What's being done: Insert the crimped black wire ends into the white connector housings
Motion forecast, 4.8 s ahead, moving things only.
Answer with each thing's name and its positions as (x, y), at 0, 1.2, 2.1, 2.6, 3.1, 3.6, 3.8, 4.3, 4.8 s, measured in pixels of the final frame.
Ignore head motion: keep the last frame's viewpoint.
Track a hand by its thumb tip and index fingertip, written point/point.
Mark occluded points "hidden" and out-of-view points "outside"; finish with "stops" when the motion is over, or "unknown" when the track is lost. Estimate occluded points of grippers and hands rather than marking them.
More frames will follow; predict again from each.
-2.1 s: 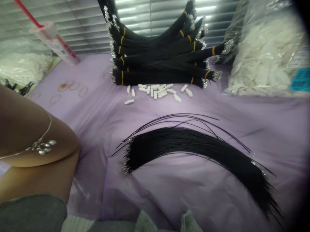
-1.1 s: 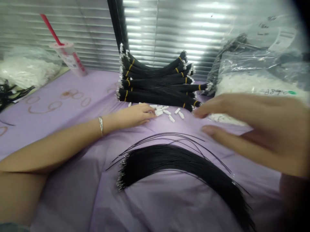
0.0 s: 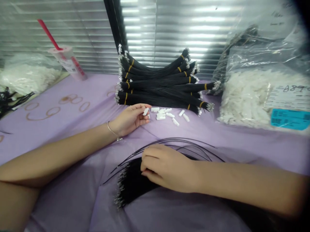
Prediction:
white connector housing: (146, 111) (150, 114) (150, 117) (150, 118) stops
left hand: (147, 110)/(151, 108) (152, 115)/(155, 110) (152, 119)/(155, 114) (152, 118)/(155, 115) (151, 119)/(155, 115) (151, 120)/(154, 116) (151, 119)/(154, 117) (152, 120)/(153, 117) (154, 123)/(155, 119)
right hand: (143, 172)/(143, 173) (159, 120)/(155, 121) (160, 119)/(161, 124) (160, 119)/(164, 125) (159, 121)/(163, 125) (158, 122)/(164, 127) (159, 121)/(163, 126) (157, 121)/(161, 126) (155, 122)/(156, 127)

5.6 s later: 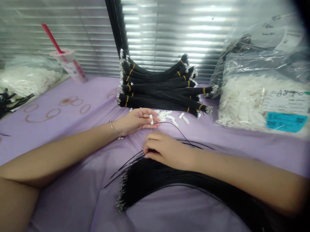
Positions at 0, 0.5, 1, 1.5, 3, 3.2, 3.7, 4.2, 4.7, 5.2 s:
crimped black wire: (188, 141) (191, 141) (202, 152) (200, 149) (202, 149) (203, 149) (202, 149) hidden hidden hidden
crimped black wire: (195, 142) (198, 143) (213, 157) (210, 151) (212, 151) (212, 152) (212, 154) (206, 156) stops
right hand: (146, 157)/(147, 156) (146, 158)/(148, 158) (164, 121)/(166, 125) (167, 117)/(171, 121) (167, 115)/(173, 120) (167, 114)/(170, 119) (168, 117)/(163, 117) (161, 120)/(156, 112) (161, 121)/(158, 124) (162, 121)/(163, 126)

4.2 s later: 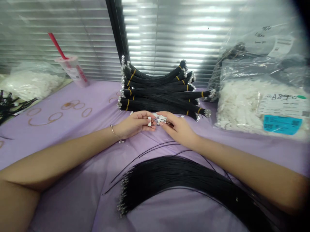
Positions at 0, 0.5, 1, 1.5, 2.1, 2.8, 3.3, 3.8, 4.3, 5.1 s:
crimped black wire: (206, 159) (206, 160) (207, 160) (207, 160) (207, 160) (207, 160) (207, 161) (208, 160) (211, 166) (209, 163)
right hand: (161, 124)/(156, 115) (161, 124)/(159, 127) (162, 124)/(163, 129) (162, 124)/(163, 128) (162, 124)/(163, 128) (162, 124)/(163, 128) (160, 126)/(160, 129) (159, 125)/(159, 128) (165, 127)/(153, 122) (158, 128)/(161, 129)

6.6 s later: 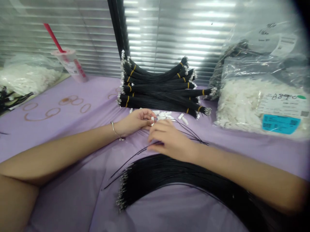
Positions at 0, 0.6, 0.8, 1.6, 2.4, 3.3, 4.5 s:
crimped black wire: (195, 135) (207, 159) (207, 159) hidden hidden hidden hidden
crimped black wire: (191, 139) (223, 170) (224, 171) (223, 168) (223, 169) hidden hidden
right hand: (149, 146)/(150, 143) (164, 121)/(164, 124) (163, 120)/(164, 124) (162, 122)/(163, 124) (160, 121)/(162, 126) (157, 135)/(154, 133) (160, 121)/(160, 125)

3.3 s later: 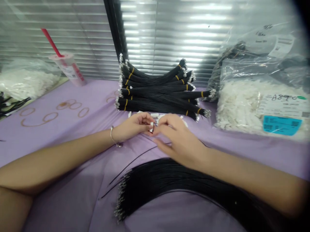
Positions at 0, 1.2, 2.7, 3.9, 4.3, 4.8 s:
right hand: (156, 140)/(153, 137) (159, 125)/(159, 129) (159, 125)/(161, 132) (147, 175)/(138, 173) (147, 170)/(146, 171) (159, 132)/(163, 137)

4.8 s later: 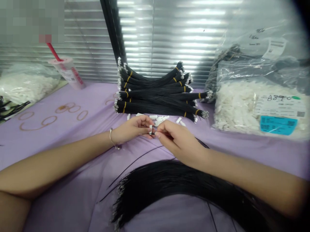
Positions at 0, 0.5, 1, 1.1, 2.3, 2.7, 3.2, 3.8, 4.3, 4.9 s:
white connector housing: (151, 130) (150, 129) (150, 128) (150, 128) (152, 128) (152, 127) (151, 123) (150, 125) (149, 127) (150, 129)
crimped black wire: (208, 204) (194, 169) (194, 167) (194, 167) (195, 165) (201, 163) (193, 143) hidden hidden hidden
crimped black wire: hidden hidden hidden hidden hidden hidden (174, 200) (179, 199) (182, 176) (183, 177)
right hand: (157, 133)/(161, 138) (164, 126)/(167, 130) (164, 127)/(167, 130) (165, 126)/(167, 130) (159, 125)/(161, 130) (163, 123)/(161, 122) (116, 182)/(121, 178) (136, 136)/(139, 141) (159, 133)/(154, 134) (161, 133)/(162, 133)

